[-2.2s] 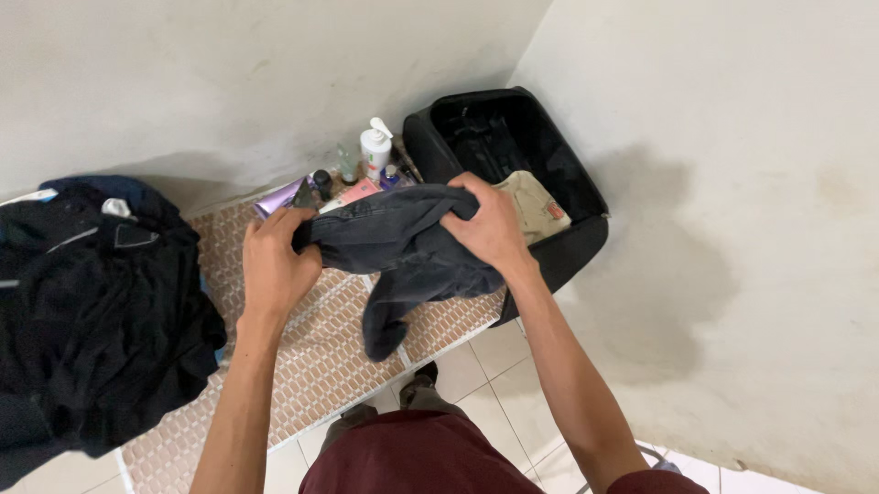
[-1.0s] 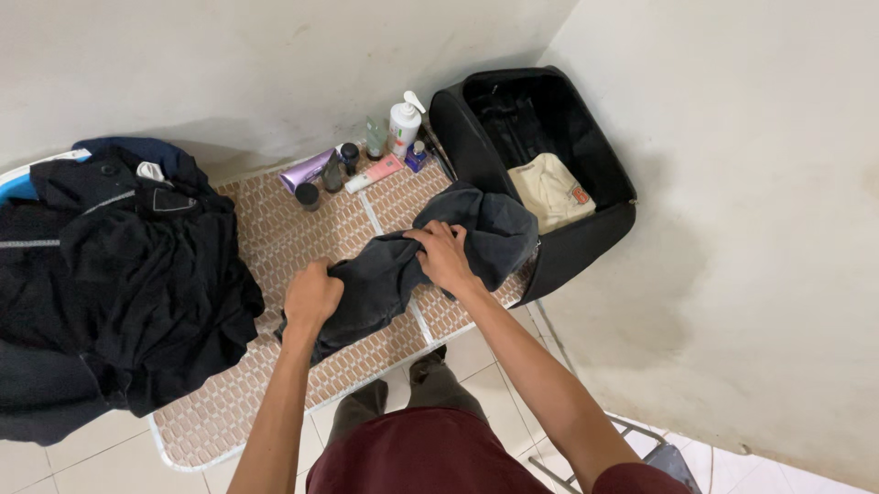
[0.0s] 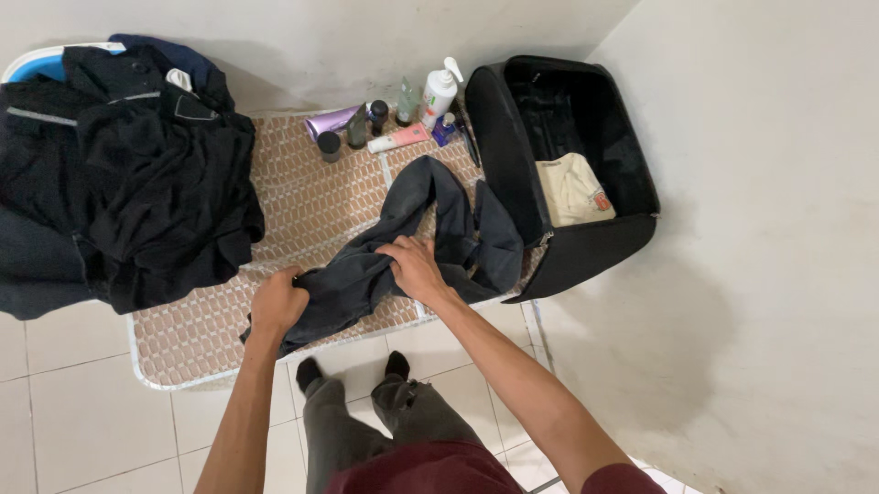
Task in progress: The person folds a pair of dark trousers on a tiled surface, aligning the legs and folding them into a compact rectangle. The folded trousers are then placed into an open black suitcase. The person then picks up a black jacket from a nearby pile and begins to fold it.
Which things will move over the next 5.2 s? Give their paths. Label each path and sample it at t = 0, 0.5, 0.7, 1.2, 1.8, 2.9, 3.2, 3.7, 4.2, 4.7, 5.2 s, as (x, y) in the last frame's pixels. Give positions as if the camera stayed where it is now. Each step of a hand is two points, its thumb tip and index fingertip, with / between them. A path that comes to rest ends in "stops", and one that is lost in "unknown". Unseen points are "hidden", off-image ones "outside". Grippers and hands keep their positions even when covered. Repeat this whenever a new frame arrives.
dark grey trousers: (378, 261) (352, 254) (335, 251) (301, 230) stops
pile of dark clothes in a blue basket: (124, 178) (124, 178) (124, 178) (124, 178) (141, 179) (198, 193) (213, 190) (213, 187) (192, 187) (198, 186) (195, 165)
left hand: (295, 292)/(302, 274) (279, 289)/(280, 272) (277, 293)/(277, 258) (107, 232)/(117, 215) (41, 177)/outside (105, 210)/(106, 209) (139, 232)/(131, 231) (97, 194)/(55, 213) (116, 110)/(64, 66) (119, 121)/(63, 66) (88, 147)/(22, 105)
right hand: (396, 265)/(378, 252) (370, 266)/(359, 253) (361, 252)/(354, 241) (256, 190)/(270, 164) (186, 165)/(234, 110) (235, 129)/(244, 85) (241, 120)/(234, 76) (235, 118)/(236, 55) (229, 174)/(292, 126) (237, 177)/(296, 138) (246, 122)/(269, 69)

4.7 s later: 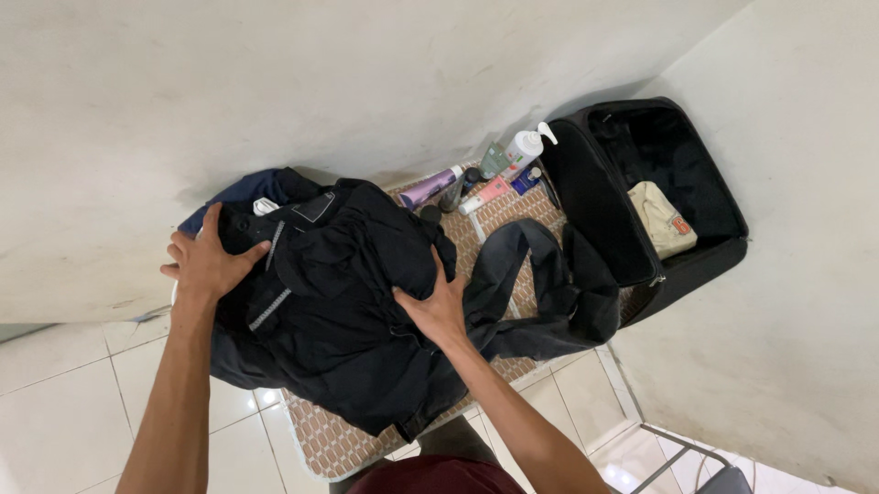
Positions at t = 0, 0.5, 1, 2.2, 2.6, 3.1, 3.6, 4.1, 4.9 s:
dark grey trousers: (488, 316) (488, 316) (488, 316) (488, 316) (488, 316) (488, 316) (508, 350) (492, 350) (461, 367)
pile of dark clothes in a blue basket: (332, 291) (326, 270) (329, 264) (308, 247) (302, 242) (298, 249) stops
left hand: (270, 249)/(215, 205) (252, 281)/(188, 250) (250, 282)/(193, 257) (344, 267)/(311, 232) (397, 297)/(378, 264) (451, 340)/(449, 314) (488, 367)/(485, 331) (449, 381)/(449, 349) (419, 408)/(424, 377)
right hand: (394, 292)/(434, 243) (390, 236)/(402, 181) (388, 217)/(396, 166) (376, 252)/(390, 186) (413, 302)/(427, 247) (476, 334)/(484, 296) (526, 345)/(522, 318) (517, 363)/(506, 346) (470, 381)/(464, 366)

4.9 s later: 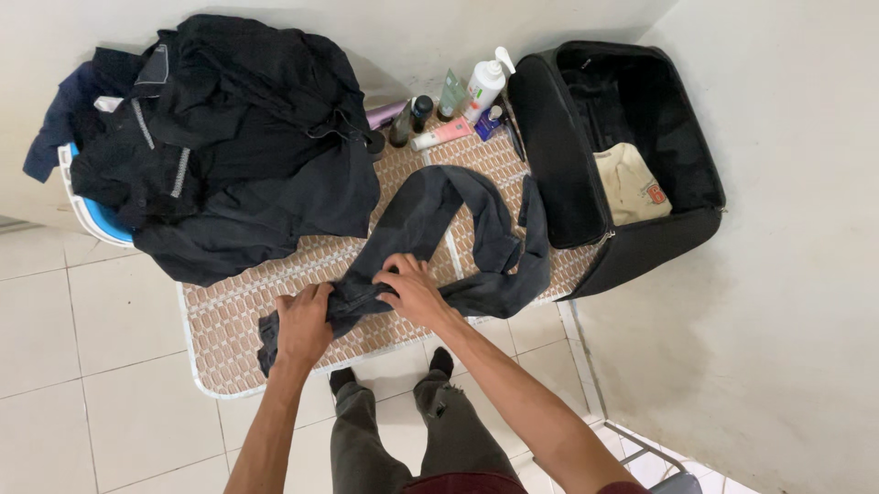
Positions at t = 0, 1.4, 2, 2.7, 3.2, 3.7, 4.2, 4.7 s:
dark grey trousers: (368, 281) (394, 258) (414, 251) (460, 270) (423, 255) (463, 269) (470, 269) (473, 259)
left hand: (320, 321)/(330, 289) (479, 266)/(502, 235) (517, 212)/(508, 202) (533, 195)/(554, 161) (516, 204)/(511, 196) (524, 204)/(519, 190) (545, 170)/(540, 173) (536, 161)/(525, 164)
right hand: (380, 300)/(376, 285) (520, 263)/(538, 242) (551, 274)/(564, 258) (590, 203)/(599, 198) (631, 164)/(638, 156) (634, 166)/(638, 168) (586, 180)/(590, 179) (572, 215)/(566, 209)

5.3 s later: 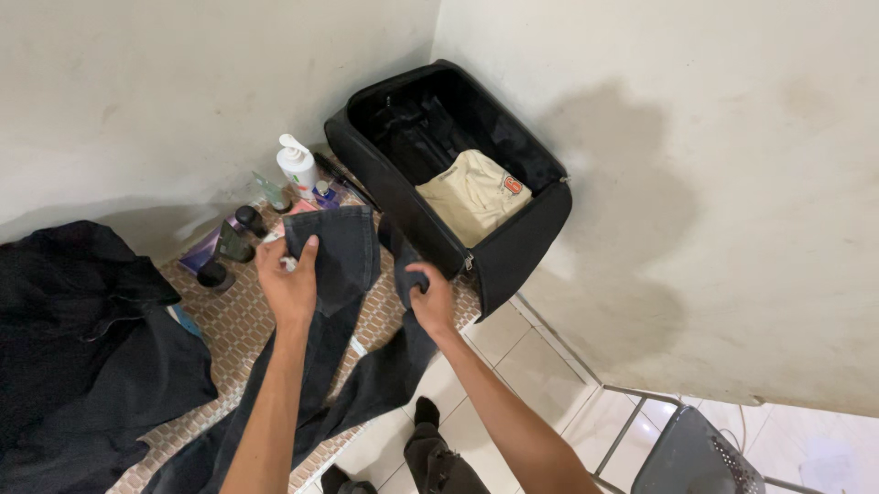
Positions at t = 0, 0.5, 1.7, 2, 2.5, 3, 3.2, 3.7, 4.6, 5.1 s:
dark grey trousers: (319, 370) (329, 378) (327, 398) (292, 404) (287, 414) (273, 422) (262, 418) (219, 452) (256, 405) (244, 429)
left hand: (314, 240)/(300, 243) (346, 202)/(335, 193) (374, 253)/(399, 241) (302, 302)/(314, 279) outside/(235, 438) outside/(227, 475) outside/(198, 472) outside (253, 414)/(198, 404) (236, 435)/(222, 418)
right hand: (415, 285)/(410, 264) (436, 272)/(434, 265) (399, 256)/(410, 239) (412, 251)/(425, 236) (361, 286)/(366, 269) (334, 362)/(320, 314) (334, 372)/(329, 324) (336, 318)/(329, 298) (320, 357)/(298, 335) (342, 309)/(330, 306)

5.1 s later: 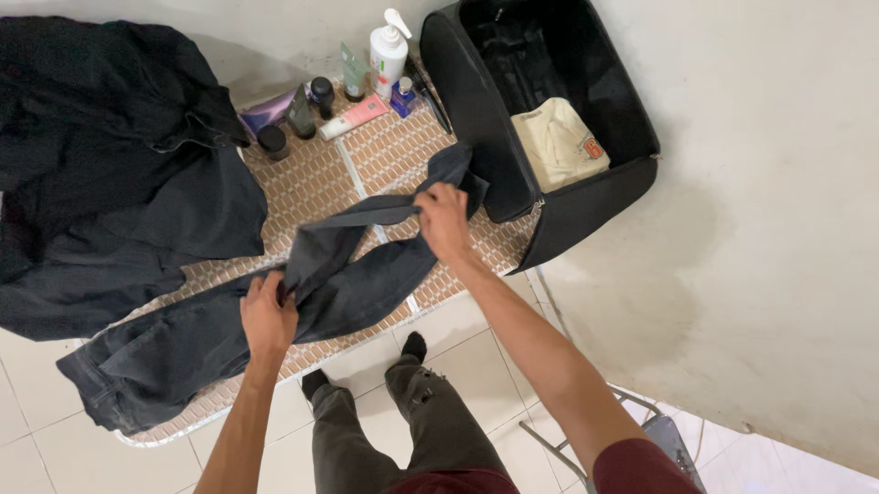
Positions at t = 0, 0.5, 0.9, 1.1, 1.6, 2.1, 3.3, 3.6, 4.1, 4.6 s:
dark grey trousers: (305, 291) (304, 295) (298, 302) (314, 301) (330, 296) (307, 301) (321, 301) (328, 294) (384, 301) (413, 292)
left hand: (291, 295)/(284, 275) (307, 339)/(325, 313) (358, 283)/(356, 261) (391, 258)/(387, 231) (412, 238)/(404, 241) (369, 281)/(371, 264) (393, 275)/(387, 252) (406, 238)/(398, 231) (449, 199)/(452, 192) (505, 167)/(507, 157)
right hand: (424, 212)/(416, 204) (466, 251)/(457, 244) (470, 244)/(476, 230) (474, 232)/(483, 227) (466, 233)/(475, 216) (443, 258)/(454, 242) (456, 238)/(457, 234) (452, 245)/(470, 213) (493, 218)/(486, 217) (557, 204)/(549, 202)

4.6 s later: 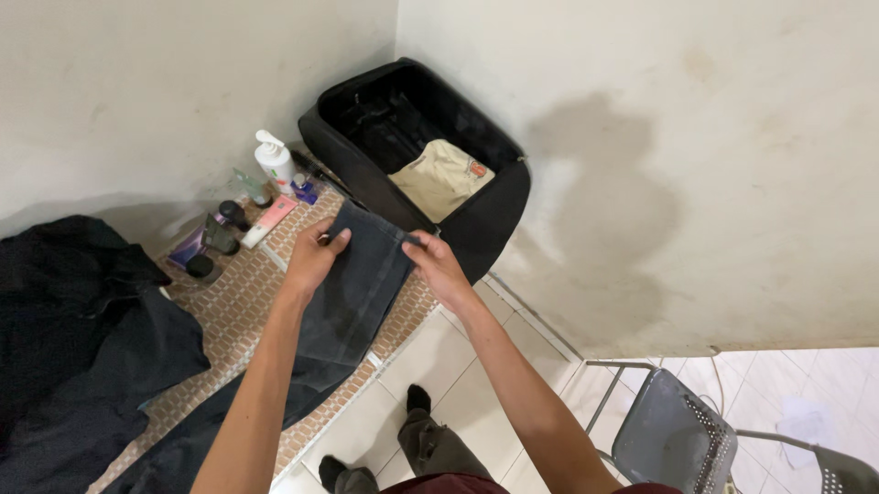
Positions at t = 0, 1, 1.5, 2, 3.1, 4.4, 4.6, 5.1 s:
dark grey trousers: (302, 377) (329, 359) (333, 355) (260, 389) (231, 409) (235, 402) (243, 395) (239, 402)
left hand: (348, 232)/(349, 221) (383, 234)/(380, 231) (390, 238)/(391, 227) (330, 290)/(328, 270) outside (242, 438)/(226, 417) (245, 433)/(224, 415) (224, 447)/(218, 437)
right hand: (404, 246)/(399, 245) (424, 265)/(437, 261) (412, 251)/(417, 232) (394, 241)/(395, 226) (286, 416)/(272, 398) (274, 373)/(253, 368) (304, 369)/(281, 360) (311, 316)/(303, 304)

